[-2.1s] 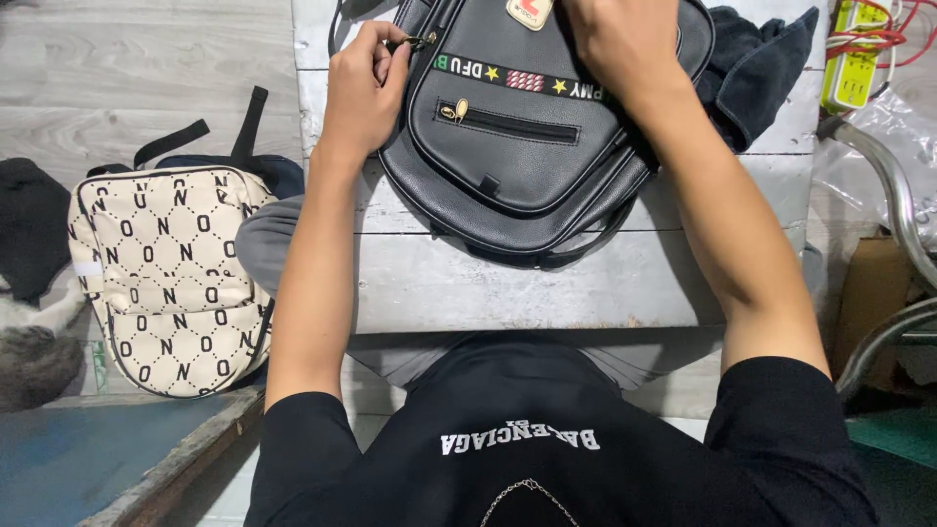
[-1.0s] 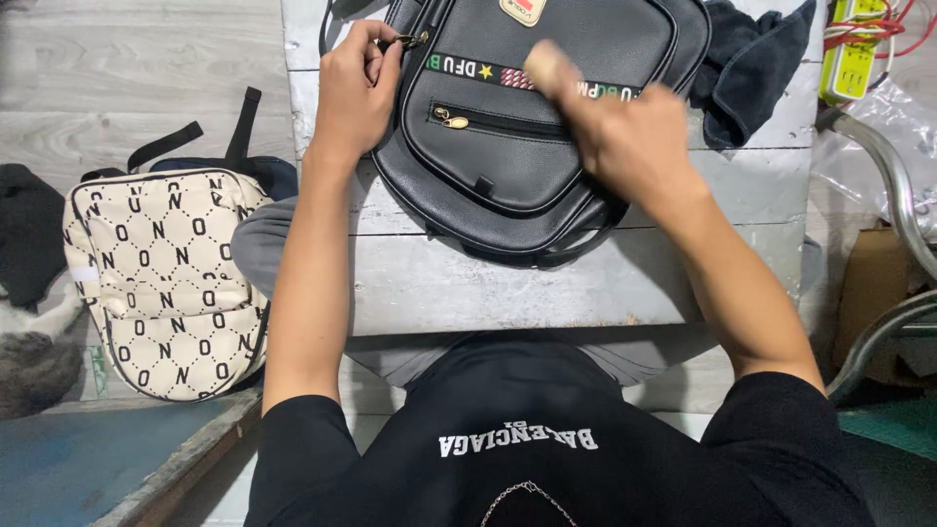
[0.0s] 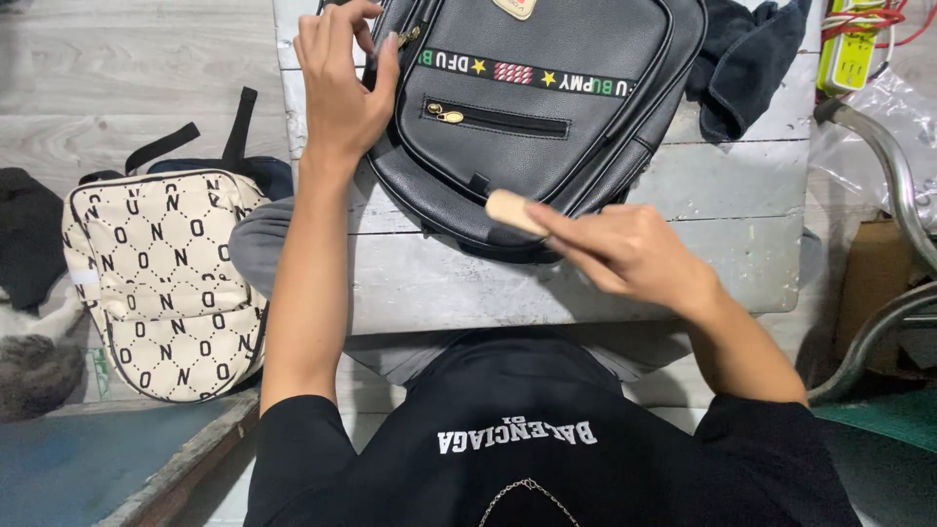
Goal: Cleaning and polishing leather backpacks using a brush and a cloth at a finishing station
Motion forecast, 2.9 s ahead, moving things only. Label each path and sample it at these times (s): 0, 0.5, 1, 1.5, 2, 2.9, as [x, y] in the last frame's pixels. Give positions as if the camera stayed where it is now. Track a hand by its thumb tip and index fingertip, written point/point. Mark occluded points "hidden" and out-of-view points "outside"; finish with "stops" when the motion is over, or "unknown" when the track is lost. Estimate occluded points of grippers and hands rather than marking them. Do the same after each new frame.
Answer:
wooden-handled brush: [539, 221] [680, 227] [683, 207] stops
dark navy cloth: [747, 63] [747, 63] [747, 63] [618, 31] [398, 139] hidden
left hand: [390, 38]/[380, 19] [390, 45]/[408, 21] [370, 39]/[393, 18] [378, 43]/[391, 21] [383, 45]/[393, 23] [383, 50]/[395, 21]
right hand: [562, 248]/[533, 213] [688, 240]/[673, 217] [730, 112]/[795, 50] outside/[671, 3] [409, 133]/[396, 122] unknown

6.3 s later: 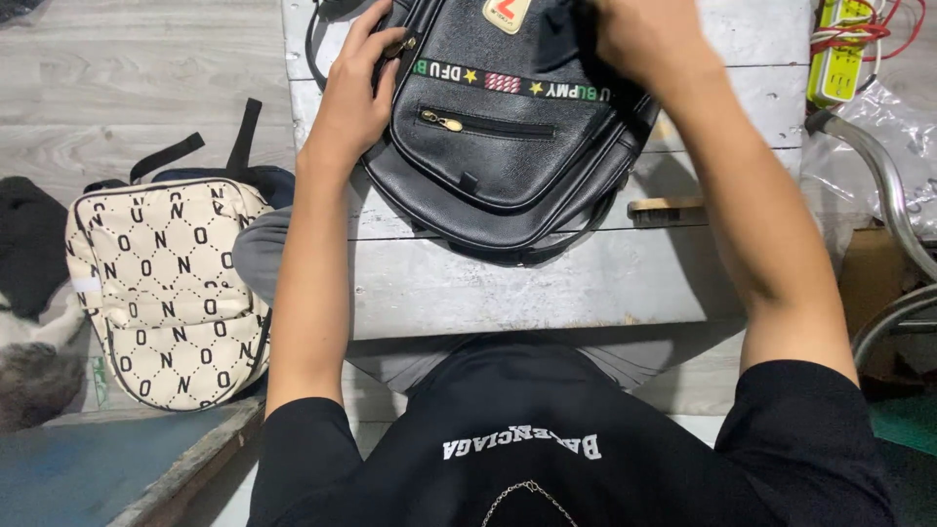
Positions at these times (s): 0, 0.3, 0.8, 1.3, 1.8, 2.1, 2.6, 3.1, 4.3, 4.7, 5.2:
wooden-handled brush: [682, 208] [682, 208] [682, 208] [682, 208] [685, 203] [704, 128] [595, 121] [536, 185] [582, 76] [546, 64] outside
dark navy cloth: hidden [511, 170] [541, 183] [723, 44] [734, 51] stops
left hand: [393, 63]/[407, 35] [394, 63]/[409, 35] [394, 55]/[404, 29] [463, 119]/[456, 110] [415, 56]/[413, 29] [417, 67]/[422, 43] stops

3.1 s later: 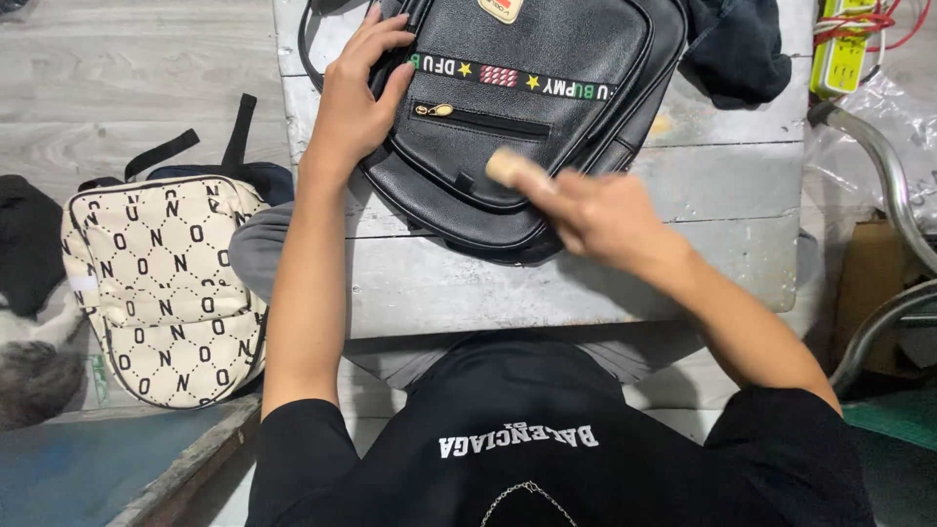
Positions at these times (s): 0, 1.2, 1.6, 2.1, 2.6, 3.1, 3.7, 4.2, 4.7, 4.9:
wooden-handled brush: [533, 184] [579, 72] [542, 61] outside hidden hidden hidden [450, 76] [453, 103] [444, 140]
left hand: [408, 63]/[416, 40] [407, 66]/[415, 42] [408, 68]/[413, 42] [409, 68]/[414, 42] [409, 69]/[414, 42] [408, 69]/[414, 42] [408, 70]/[415, 41] [359, 32]/[379, 7] [342, 29]/[378, 6] [344, 28]/[379, 6]
right hand: [579, 195]/[525, 154] [605, 117]/[559, 47] [573, 78]/[533, 36] [608, 35]/outside [565, 5]/outside [575, 11]/outside unknown

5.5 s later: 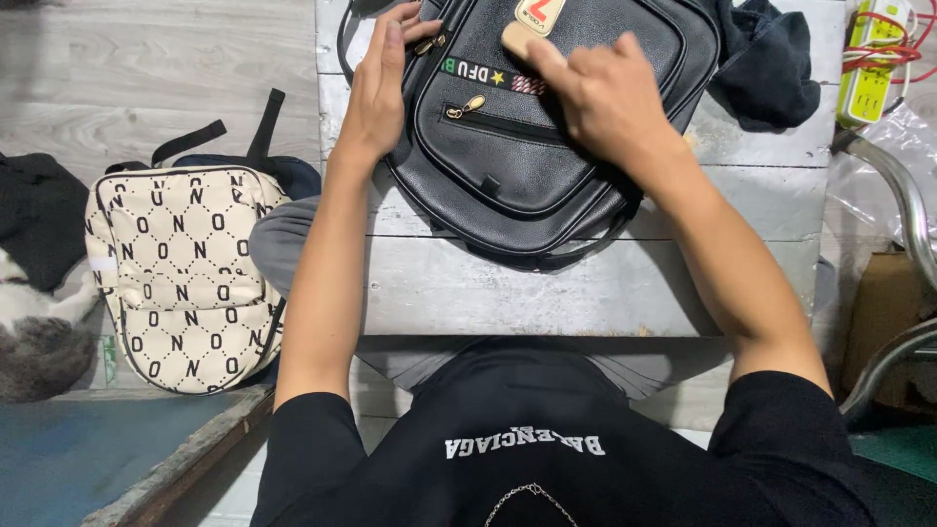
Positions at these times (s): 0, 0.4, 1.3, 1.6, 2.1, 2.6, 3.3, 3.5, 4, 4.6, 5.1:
wooden-handled brush: [543, 60] [550, 118] [499, 159] [555, 169] [594, 154] [654, 108] [664, 100] [604, 161] [627, 134] [652, 105] [567, 199]
left hand: [393, 30]/[422, 11] [394, 28]/[422, 10] [393, 30]/[421, 11] [398, 29]/[425, 12] [403, 33]/[428, 12] [406, 32]/[430, 10] [412, 28]/[436, 12] stops
right hand: [560, 99]/[518, 60] [581, 145]/[536, 101] [515, 176]/[485, 144] [575, 188]/[540, 146] [622, 178]/[570, 138] [664, 149]/[630, 102] [671, 121]/[661, 87] [632, 176]/[598, 156] [652, 159]/[618, 116] [656, 147]/[636, 111] [605, 199]/[562, 174]

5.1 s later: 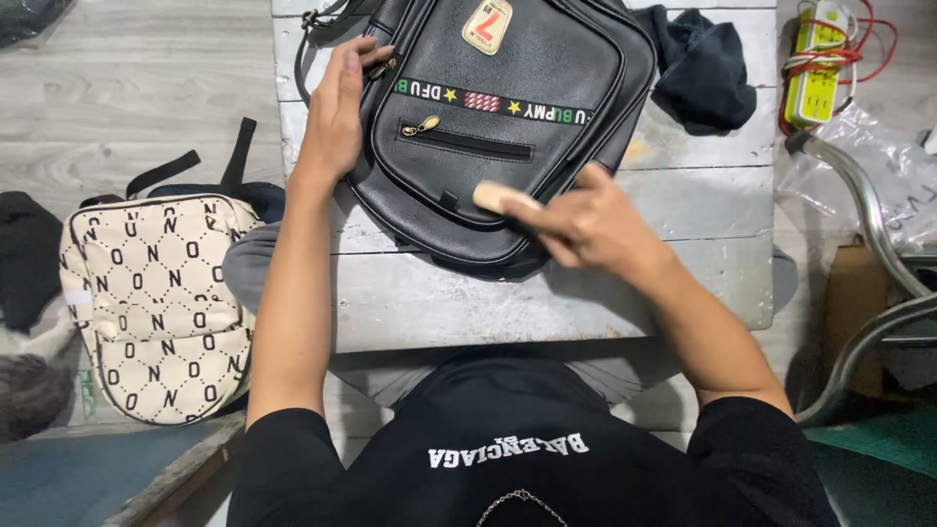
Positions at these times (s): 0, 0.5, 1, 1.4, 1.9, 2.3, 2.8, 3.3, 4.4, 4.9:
wooden-handled brush: [520, 208] [597, 118] [517, 207] [521, 187] [594, 112] [580, 121] [511, 209] [582, 129] [584, 133] [543, 171]
right hand: [556, 206]/[513, 184] [599, 147]/[566, 122] [556, 195]/[516, 183] [551, 201]/[521, 180] [594, 139]/[572, 114] [586, 154]/[565, 130] [535, 211]/[522, 202] [584, 156]/[557, 130] [583, 157]/[558, 129] [566, 181]/[542, 165]

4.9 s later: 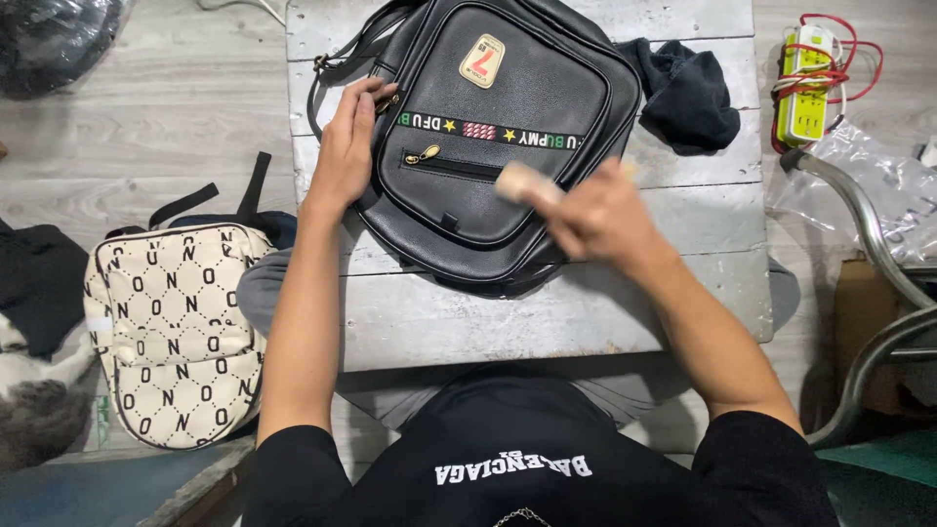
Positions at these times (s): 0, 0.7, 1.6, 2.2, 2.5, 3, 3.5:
wooden-handled brush: [537, 193] [544, 187] [520, 215] [569, 154] [593, 138] [583, 135] [533, 114]
right hand: [560, 202]/[536, 188] [563, 188]/[530, 166] [545, 220]/[515, 203] [578, 176]/[554, 156] [589, 161]/[570, 148] [593, 158]/[555, 125] [553, 149]/[521, 83]

